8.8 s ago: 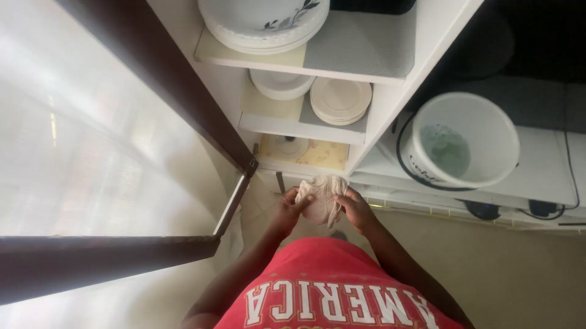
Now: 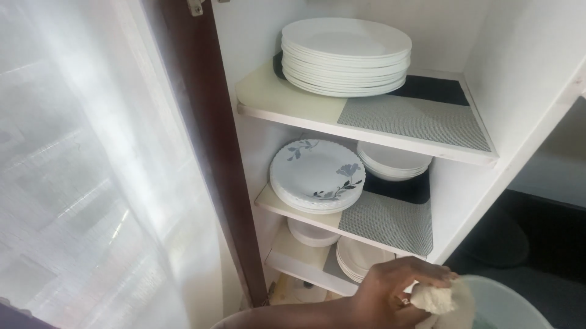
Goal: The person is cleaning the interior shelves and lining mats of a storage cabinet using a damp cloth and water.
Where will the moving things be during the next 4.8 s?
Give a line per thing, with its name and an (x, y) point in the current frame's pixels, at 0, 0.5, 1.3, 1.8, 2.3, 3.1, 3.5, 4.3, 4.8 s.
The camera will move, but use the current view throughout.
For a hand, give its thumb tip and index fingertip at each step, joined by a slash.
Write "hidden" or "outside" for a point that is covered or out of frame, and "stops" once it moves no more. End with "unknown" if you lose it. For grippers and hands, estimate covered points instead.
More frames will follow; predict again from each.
beige cleaning cloth: (441, 303) (409, 307) (410, 325) outside outside outside outside (417, 322) (404, 217)
left hand: (435, 304)/(440, 277) (383, 262)/(380, 269) (372, 292)/(370, 288) (376, 296)/(366, 288) (365, 295)/(361, 303) (364, 302)/(352, 312) (364, 310)/(366, 321) outside/(393, 321) outside/(375, 314)

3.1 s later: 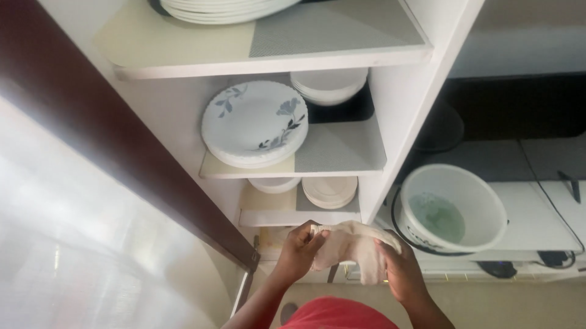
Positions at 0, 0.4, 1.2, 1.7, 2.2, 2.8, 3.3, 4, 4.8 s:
beige cleaning cloth: (353, 247) (356, 249) (373, 231) (337, 141) (315, 141) (317, 121) (341, 161) (440, 205) (424, 216)
left hand: (326, 231)/(318, 243) (327, 239)/(332, 247) (350, 257)/(353, 239) (336, 255)/(337, 238) (319, 256)/(319, 243) (325, 260)/(327, 245) (327, 267)/(328, 253) (364, 274)/(362, 259) (380, 274)/(375, 263)
right hand: (381, 240)/(373, 234) (394, 238)/(374, 238) (376, 226)/(371, 210) (331, 142)/(352, 124) (322, 160)/(317, 140) (325, 130)/(319, 115) (350, 180)/(348, 163) (440, 206)/(442, 204) (417, 216)/(420, 214)

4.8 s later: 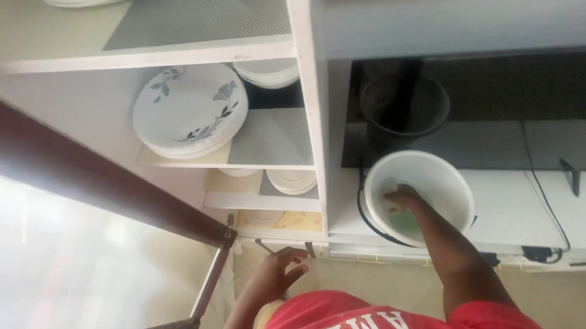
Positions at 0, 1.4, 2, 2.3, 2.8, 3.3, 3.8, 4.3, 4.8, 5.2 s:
beige cleaning cloth: (392, 199) (393, 201) (396, 196) (397, 199) (397, 211) (396, 202) (388, 212) (404, 192) (395, 201) (394, 202)
left hand: (306, 268)/(305, 256) (320, 272)/(319, 257) (357, 261)/(357, 241) (401, 253)/(402, 225) (393, 247)/(391, 234) (394, 252)/(392, 239) (395, 248)/(392, 235) (390, 244)/(387, 232) (385, 242)/(383, 231) (386, 241)/(382, 232)
right hand: (383, 200)/(389, 197) (388, 219)/(388, 218) (386, 210)/(388, 207) (387, 210)/(391, 204) (386, 229)/(381, 215) (390, 214)/(394, 207) (377, 223)/(376, 216) (402, 188)/(403, 182) (403, 188)/(401, 187) (405, 185)/(395, 192)

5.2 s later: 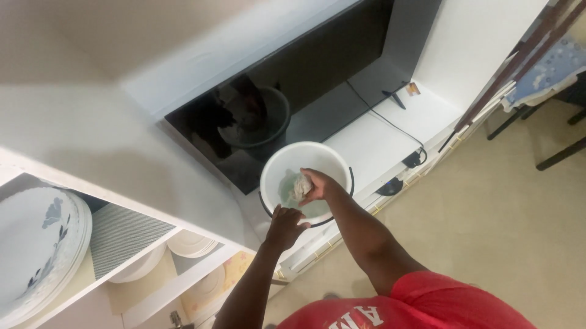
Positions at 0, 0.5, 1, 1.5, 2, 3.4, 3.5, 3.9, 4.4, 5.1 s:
beige cleaning cloth: (302, 186) (303, 183) (305, 173) (304, 173) (305, 173) (306, 168) (306, 169) (300, 173) (308, 173) (311, 181)
right hand: (300, 169)/(299, 178) (299, 171)/(297, 172) (298, 173)/(300, 171) (303, 178)/(301, 175) (301, 172)/(302, 171) (302, 160)/(304, 168) (303, 163)/(306, 169) (294, 168)/(296, 164) (305, 164)/(303, 161) (311, 173)/(314, 167)

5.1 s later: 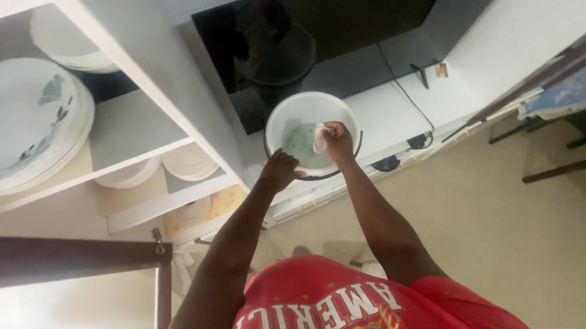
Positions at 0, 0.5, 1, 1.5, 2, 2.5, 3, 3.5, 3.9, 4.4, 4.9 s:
beige cleaning cloth: (321, 137) (312, 136) (320, 134) (254, 194) (118, 218) outside outside outside outside outside outside
left hand: (305, 177)/(297, 170) (301, 175)/(293, 168) (304, 173)/(295, 148) (247, 203)/(257, 187) (92, 233)/(117, 211) (2, 163)/(29, 147) (15, 123)/(36, 111) (11, 145)/outside outside unknown
right hand: (323, 129)/(327, 124) (315, 128)/(315, 124) (322, 121)/(323, 117) (265, 185)/(260, 175) (184, 190)/(176, 198) (80, 190)/(66, 194) (50, 141)/(27, 130) (79, 148)/(70, 125) (17, 185)/(34, 156) unknown

